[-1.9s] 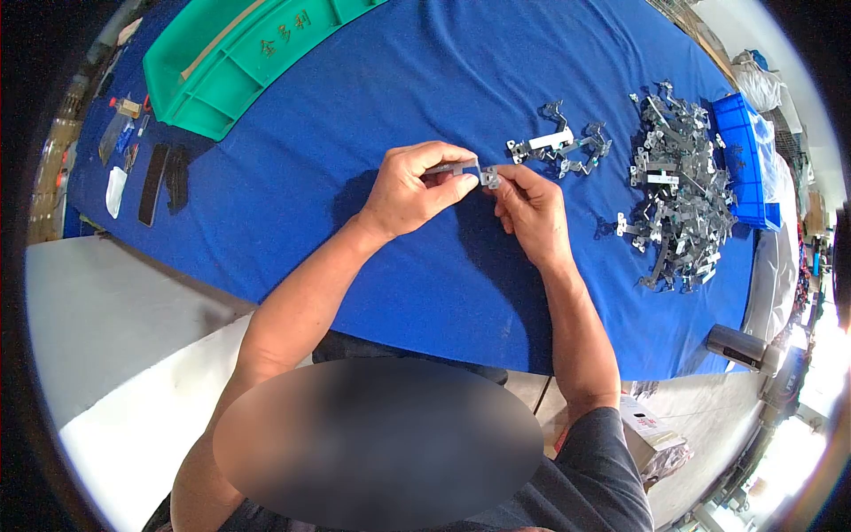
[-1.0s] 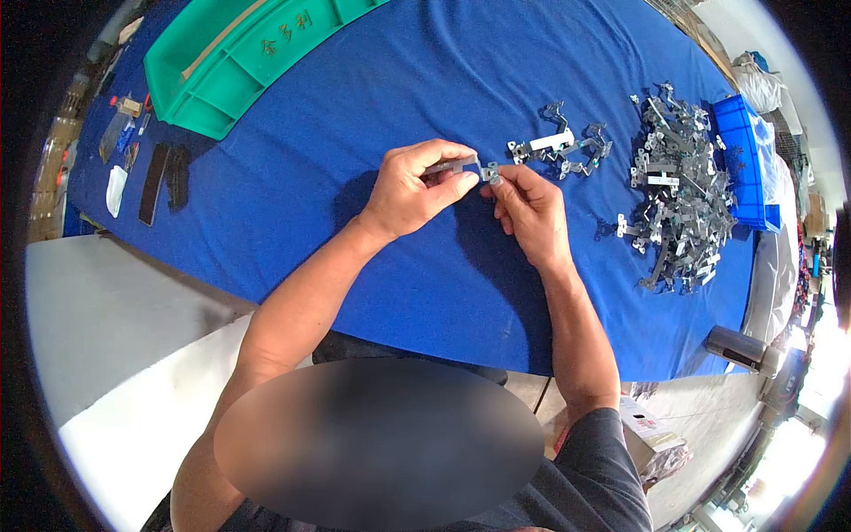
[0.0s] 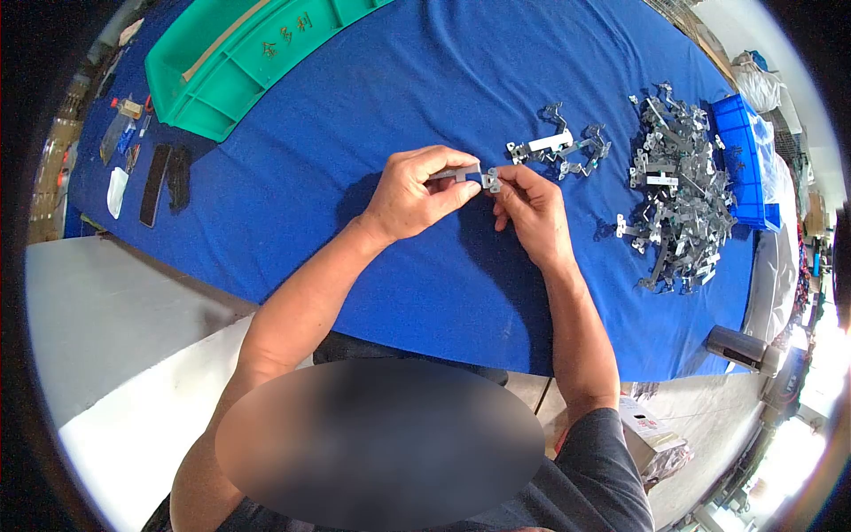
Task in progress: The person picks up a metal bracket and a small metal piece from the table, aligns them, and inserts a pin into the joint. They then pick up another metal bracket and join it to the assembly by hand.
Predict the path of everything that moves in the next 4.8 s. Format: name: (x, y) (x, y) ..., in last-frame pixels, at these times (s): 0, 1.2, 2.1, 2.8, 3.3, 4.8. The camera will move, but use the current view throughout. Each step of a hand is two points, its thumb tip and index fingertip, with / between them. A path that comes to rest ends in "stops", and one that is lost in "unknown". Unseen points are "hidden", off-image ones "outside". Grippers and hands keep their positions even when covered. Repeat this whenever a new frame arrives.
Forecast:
small thin metal pin: hidden (490, 170) hidden (511, 160) (494, 168) (510, 161)
right hand: (495, 183)/(486, 180) (501, 174)/(490, 173) (493, 181)/(485, 179) (517, 165)/(506, 167) (501, 175)/(490, 171) (519, 163)/(507, 159)

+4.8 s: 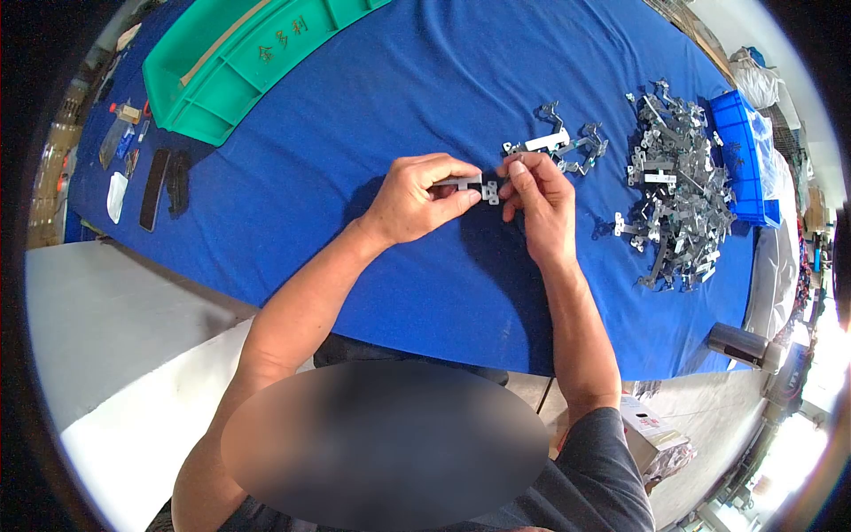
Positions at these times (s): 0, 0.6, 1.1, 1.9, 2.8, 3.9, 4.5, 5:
metal hinge bracket: (464, 182) (459, 166) (461, 170) (459, 165) (458, 162) (460, 170) (461, 172) (455, 163)
left hand: (472, 196)/(475, 177) (466, 182)/(467, 163) (469, 186)/(471, 165) (468, 183)/(468, 161) (467, 179)/(466, 158) (469, 185)/(470, 167) (471, 187)/(471, 164) (472, 178)/(462, 154)
right hand: (516, 162)/(503, 159) (491, 182)/(483, 181) (493, 182)/(484, 178) (495, 181)/(485, 179) (492, 181)/(484, 182) (494, 183)/(483, 178) (513, 165)/(502, 167) (490, 180)/(484, 180)

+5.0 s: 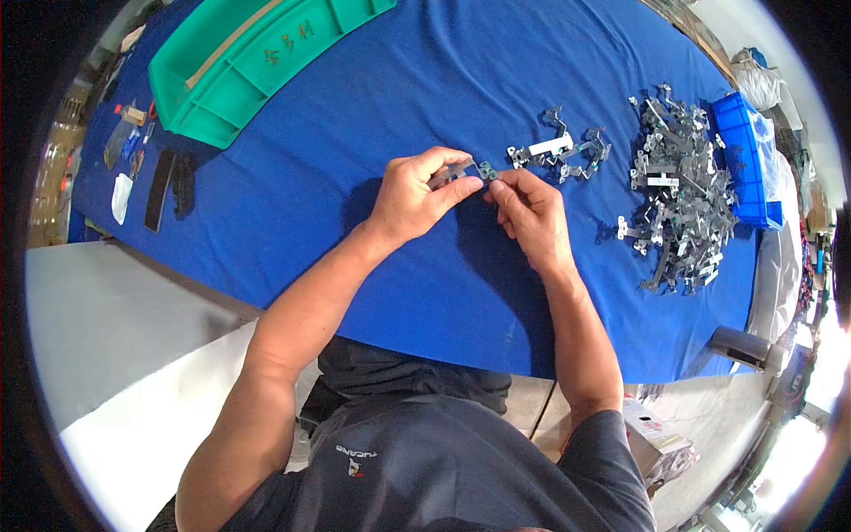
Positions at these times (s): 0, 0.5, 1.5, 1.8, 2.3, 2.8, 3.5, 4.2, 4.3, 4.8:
small thin metal pin: (502, 171) (494, 175) (495, 177) (497, 174) (493, 178) (493, 175) (496, 174) (495, 177) (495, 177) (523, 163)
right hand: (495, 185)/(488, 184) (501, 185)/(499, 180) (501, 185)/(499, 183) (503, 182)/(503, 178) (498, 186)/(491, 189) (498, 186)/(495, 182) (499, 184)/(494, 181) (498, 186)/(494, 190) (499, 185)/(496, 188) (525, 172)/(520, 174)

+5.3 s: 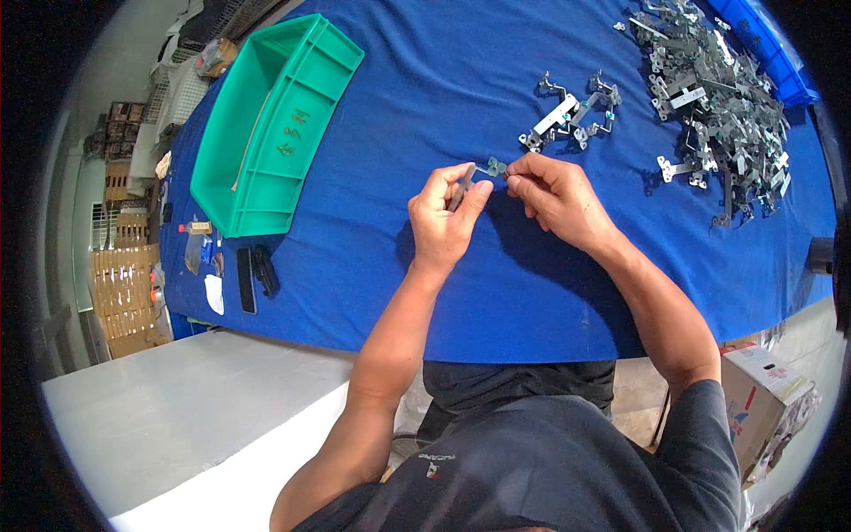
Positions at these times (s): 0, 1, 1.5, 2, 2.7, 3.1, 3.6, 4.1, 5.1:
metal hinge bracket: (468, 180) (468, 179) (469, 179) (471, 180) (469, 180) (474, 182) (483, 178) (480, 216) (477, 172)
small thin metal pin: (505, 174) (506, 173) (507, 174) (507, 173) (514, 161) (509, 169) (518, 160) (517, 165) (502, 171)
left hand: (484, 185)/(472, 171) (483, 185)/(471, 172) (482, 184)/(471, 171) (486, 186)/(473, 172) (488, 186)/(473, 174) (489, 187)/(477, 174) (502, 206)/(481, 158) (501, 205)/(498, 197) (470, 173)/(478, 165)
right hand: (513, 181)/(510, 183) (513, 181)/(512, 181) (514, 179)/(512, 181) (514, 179)/(513, 183) (519, 172)/(518, 172) (515, 179)/(515, 178) (526, 164)/(525, 166) (522, 171)/(525, 180) (515, 180)/(515, 180)

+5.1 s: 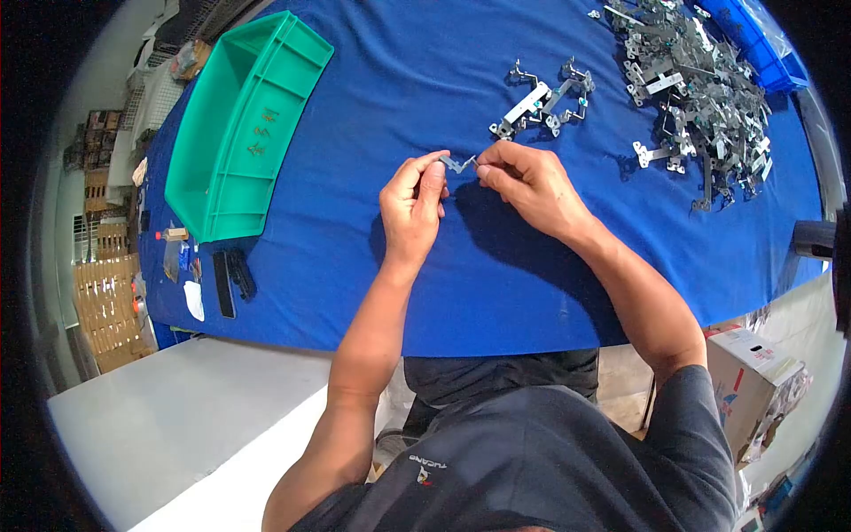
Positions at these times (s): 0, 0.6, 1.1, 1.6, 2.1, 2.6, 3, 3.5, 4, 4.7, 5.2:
metal hinge bracket: (447, 164) (459, 187) (446, 177) (448, 177) (465, 188) (449, 178) (468, 188) (448, 176) (462, 185) (450, 177) (456, 180)
small thin metal pin: (472, 161) (474, 165) (478, 161) (478, 164) (478, 155) (480, 165) (482, 149) (479, 164) (475, 160) (480, 164) (492, 140)
left hand: (439, 164)/(447, 157) (474, 188)/(468, 175) (456, 175)/(450, 163) (459, 177)/(452, 165) (474, 190)/(470, 177) (460, 177)/(455, 165) (477, 193)/(468, 177) (458, 177)/(453, 166) (475, 188)/(469, 174) (461, 179)/(456, 168) (467, 181)/(460, 170)
right hand: (485, 170)/(486, 170) (483, 169)/(479, 172) (484, 169)/(477, 169) (484, 173)/(478, 173) (486, 162)/(479, 163) (484, 172)/(479, 177) (489, 156)/(480, 157) (484, 172)/(478, 175) (486, 166)/(475, 161) (485, 173)/(481, 176) (495, 147)/(487, 154)

